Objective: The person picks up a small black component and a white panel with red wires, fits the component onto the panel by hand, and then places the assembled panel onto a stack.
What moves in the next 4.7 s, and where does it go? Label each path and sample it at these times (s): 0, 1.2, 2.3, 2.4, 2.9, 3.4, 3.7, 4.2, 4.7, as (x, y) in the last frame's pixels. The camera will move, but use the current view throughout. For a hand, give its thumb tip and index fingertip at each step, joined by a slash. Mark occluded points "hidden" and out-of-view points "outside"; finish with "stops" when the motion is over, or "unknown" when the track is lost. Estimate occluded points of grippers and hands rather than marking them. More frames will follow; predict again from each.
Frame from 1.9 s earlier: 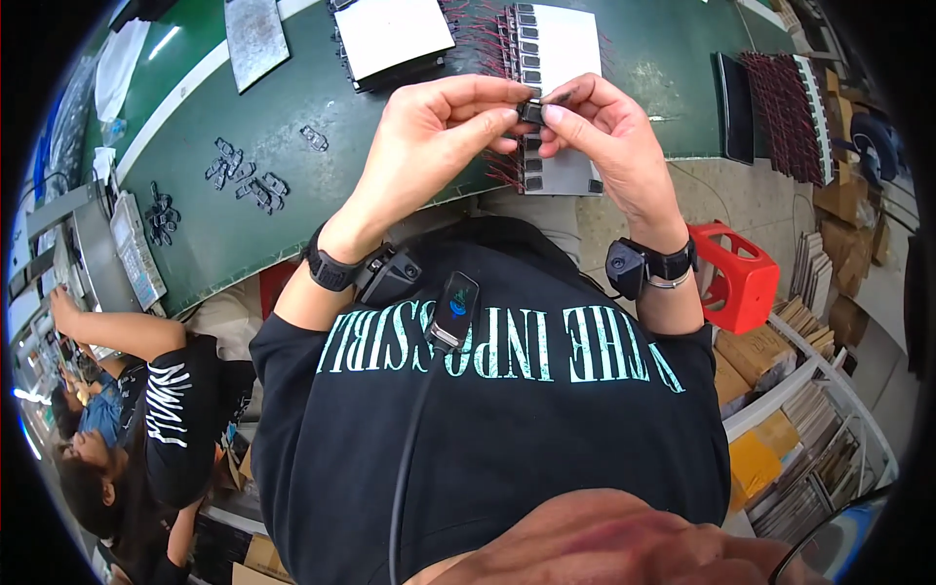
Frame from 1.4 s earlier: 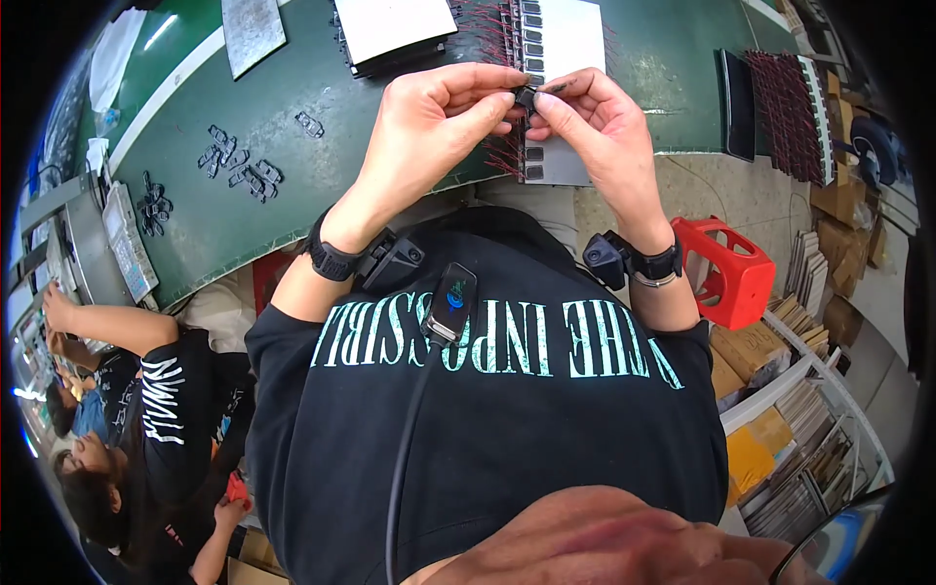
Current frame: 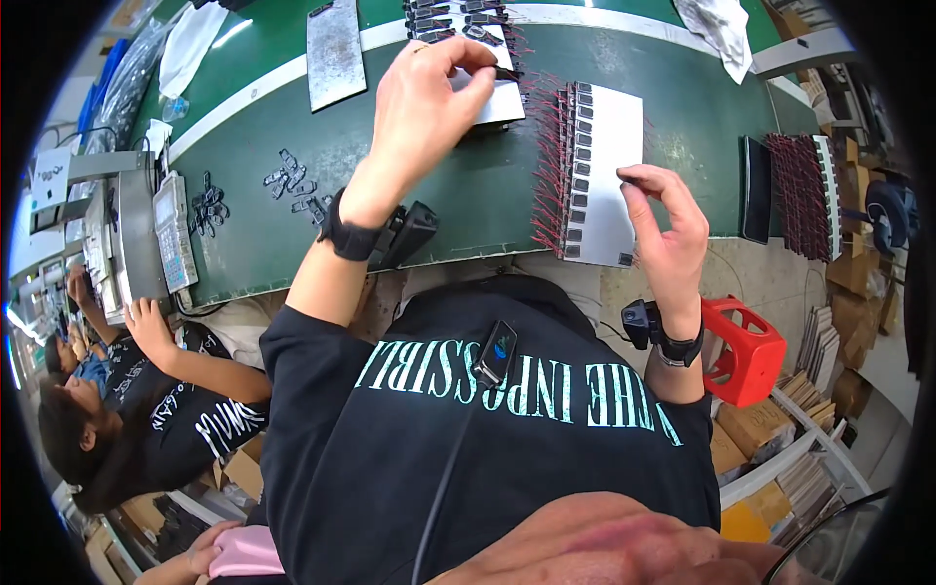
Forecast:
black plastic housing: (390, 170) (390, 170) (502, 205) (526, 200) (542, 146) (554, 139) (553, 145) (561, 144) (564, 152)
small black wired component: hidden (597, 81) (601, 93) (617, 62) (594, 155) (611, 134) (564, 147) stops
left hand: (493, 78)/(491, 67) (332, 156)/(327, 148) (492, 197)/(506, 178) (518, 196)/(532, 178) (515, 149)/(519, 146) (531, 130)/(533, 134) (538, 136)/(540, 141) (548, 142)/(553, 138) (552, 149)/(556, 147)
right hand: (629, 192)/(629, 169) (607, 84)/(601, 72) (612, 89)/(612, 80) (628, 84)/(625, 73) (614, 156)/(596, 135) (625, 150)/(600, 128) (583, 159)/(566, 135) (586, 152)/(579, 139) (589, 157)/(582, 144)

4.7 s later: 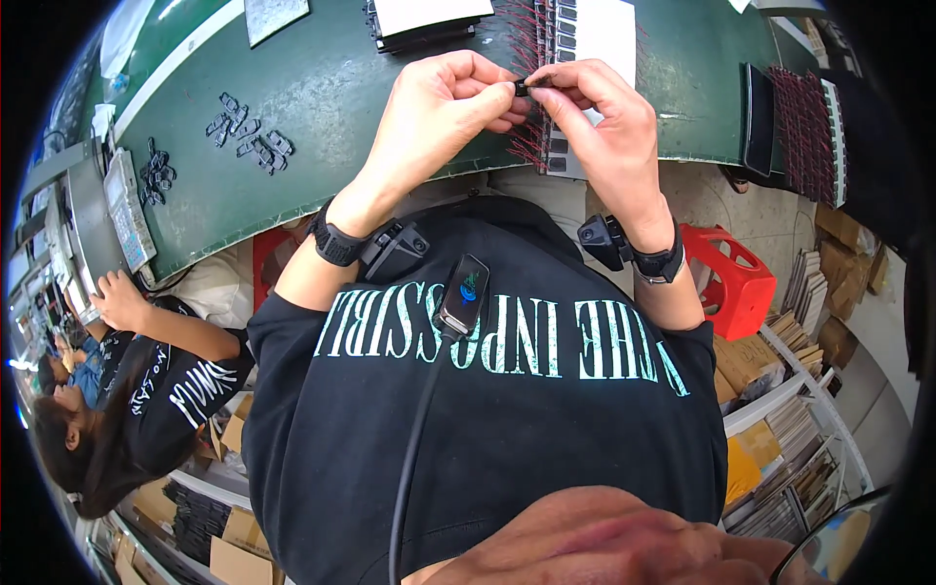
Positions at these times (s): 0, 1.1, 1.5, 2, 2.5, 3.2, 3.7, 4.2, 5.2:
black plastic housing: (521, 88) (517, 112) (519, 124) (393, 2) hidden hidden hidden hidden hidden
black plastic housing: hidden hidden hidden hidden hidden (232, 157) (264, 126) (315, 70) (421, 57)
small black wired component: (524, 88) (523, 111) (520, 117) outside hidden hidden hidden hidden hidden
small black wired component: (597, 190) (597, 190) (597, 190) (597, 190) (597, 175) (623, 106) (574, 52) (477, 33) (439, 58)
left hand: (508, 86)/(511, 84) (508, 110)/(509, 108) (509, 112)/(515, 113) (382, 0)/(375, 11) outside/(310, 15) (232, 156)/(230, 143) (264, 135)/(255, 124) (306, 91)/(298, 68) (416, 74)/(418, 44)
right hand: (548, 95)/(540, 82) (533, 114)/(523, 94) (536, 125)/(526, 98) (631, 154)/(631, 129) (612, 189)/(609, 168) (609, 113)/(603, 94) (573, 62)/(553, 39) (466, 40)/(456, 24) (450, 57)/(441, 42)

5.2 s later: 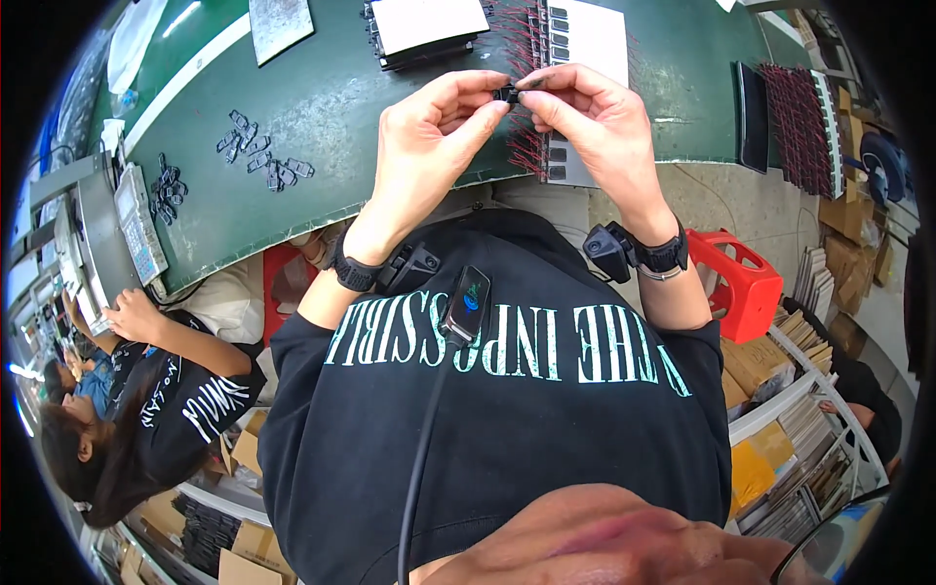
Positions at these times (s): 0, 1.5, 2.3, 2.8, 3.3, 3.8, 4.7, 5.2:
black plastic housing: (505, 95) (485, 106) hidden hidden hidden hidden hidden hidden
black plastic housing: hidden hidden hidden (293, 170) (311, 132) (367, 132) (535, 109) (531, 112)
small black wired component: (512, 95) (491, 108) hidden hidden hidden hidden hidden hidden
small black wired component: hidden hidden (542, 7) (579, 11) (634, 73) (600, 85) (558, 126) (536, 112)
left hand: (499, 111)/(498, 81) (466, 107)/(467, 97) (269, 56)/(272, 64) (290, 165)/(290, 154) (322, 153)/(322, 140) (360, 135)/(360, 122) (517, 125)/(518, 90) (519, 127)/(523, 93)
right hand: (533, 99)/(524, 83) (562, 147)/(548, 125) (552, 13)/(549, 3) (579, 8)/(570, 1) (643, 86)/(629, 63) (614, 98)/(602, 69) (581, 135)/(568, 106) (553, 115)/(545, 98)

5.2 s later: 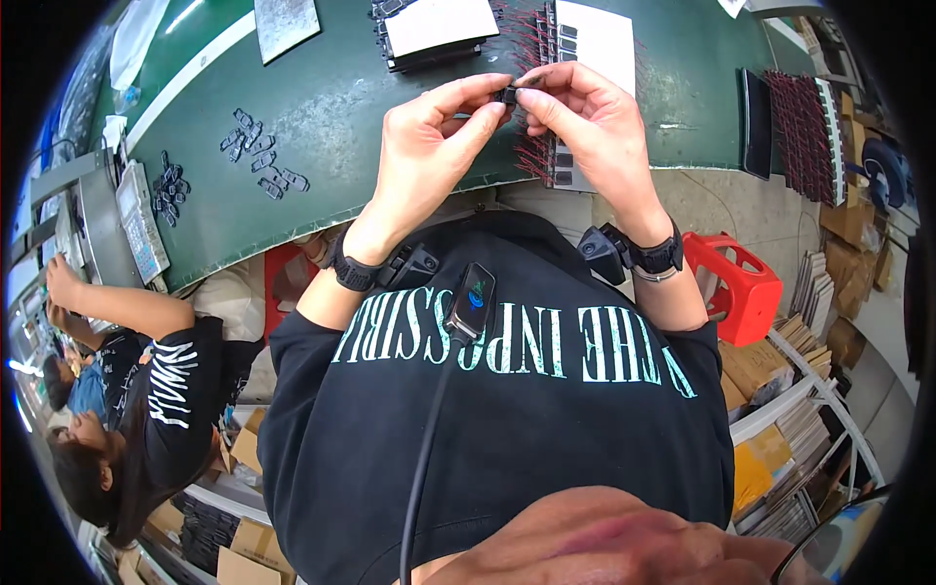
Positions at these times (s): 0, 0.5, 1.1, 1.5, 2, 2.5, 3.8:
black plastic housing: (505, 97) (483, 101) (489, 104) (486, 104) (480, 109) (478, 109) (418, 26)
small black wired component: (510, 97) (471, 98) (472, 101) (463, 102) (448, 105) (448, 105) (420, 26)
right hand: (527, 97)/(519, 81) (488, 97)/(482, 87) (485, 101)/(483, 81) (475, 106)/(482, 86) (456, 115)/(455, 88) (465, 106)/(451, 63) (593, 49)/(586, 30)

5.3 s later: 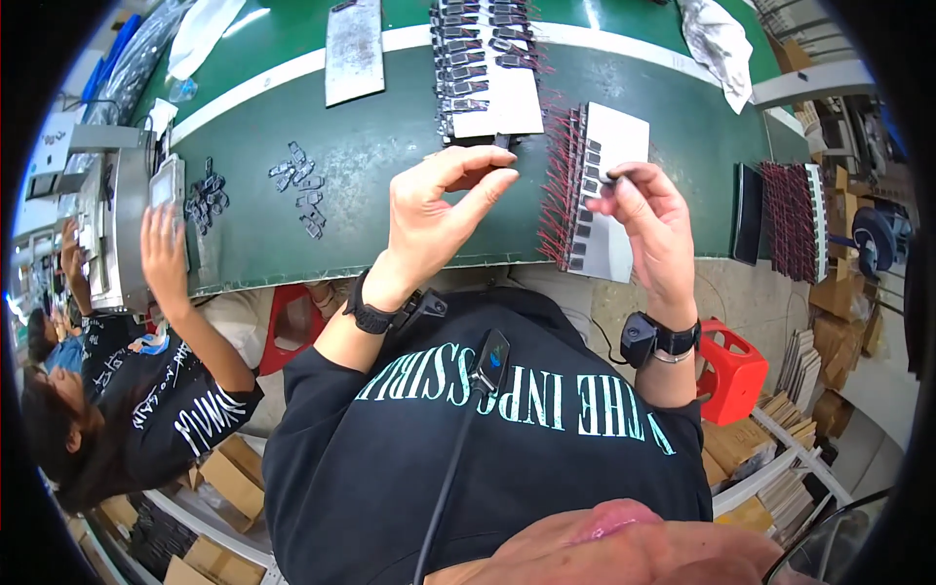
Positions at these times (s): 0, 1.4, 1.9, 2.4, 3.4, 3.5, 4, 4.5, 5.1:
black plastic housing: (502, 143) (539, 183) (550, 213) (540, 234) (453, 150) (454, 146) (494, 150) stops
black plastic housing: hidden hidden hidden hidden hidden hidden hidden (319, 161) (580, 229)
small black wired component: (614, 181) (545, 185) (555, 220) (542, 244) (458, 153) (459, 149) hidden hidden hidden
small black wired component: hidden hidden hidden hidden (574, 167) (575, 166) (599, 177) (636, 194) (587, 233)
left hand: (503, 180)/(504, 163) (532, 196)/(544, 170) (545, 232)/(558, 193) (531, 251)/(539, 227) (446, 156)/(436, 156) (447, 155)/(437, 155) (389, 174)/(380, 175) (320, 169)/(310, 163) (561, 243)/(577, 221)
right hand: (617, 185)/(606, 173) (560, 190)/(554, 172) (570, 223)/(562, 209) (553, 251)/(551, 233) (587, 168)/(585, 155) (587, 169)/(586, 156) (605, 176)/(607, 165) (639, 193)/(633, 173) (598, 243)/(594, 227)

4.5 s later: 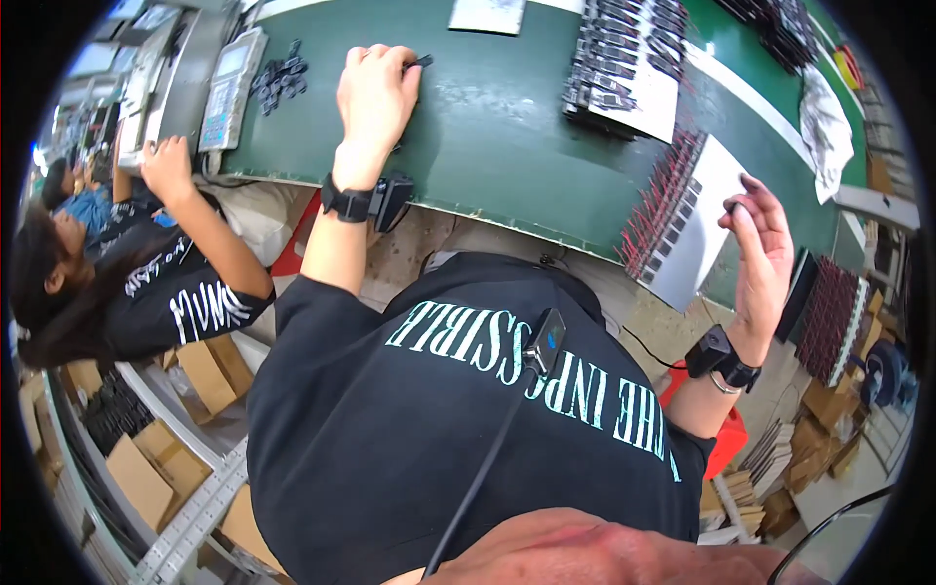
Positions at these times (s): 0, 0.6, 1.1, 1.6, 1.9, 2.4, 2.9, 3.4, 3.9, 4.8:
black plastic housing: (418, 61) (667, 205) (645, 217) (644, 217) (642, 221) (646, 230) (652, 148) (666, 96) (662, 90) (706, 129)
small black wired component: (734, 206) (685, 222) (659, 230) (655, 227) (654, 231) (658, 241) (665, 155) (673, 97) (669, 91) hidden
left hand: (417, 70)/(408, 60) (655, 223)/(676, 208) (641, 233)/(659, 211) (637, 231)/(655, 210) (639, 234)/(657, 213) (651, 246)/(658, 227) (648, 172)/(651, 153) (619, 165)/(634, 152) (605, 169)/(618, 157) (427, 135)/(423, 122)
right hand: (738, 206)/(736, 186) (693, 237)/(692, 219) (673, 244)/(674, 229) (669, 239)/(668, 228) (667, 243)/(670, 233) (666, 248)/(675, 228) (672, 168)/(678, 152) (684, 109)/(686, 95) (684, 100)/(685, 85) (717, 240)/(722, 223)

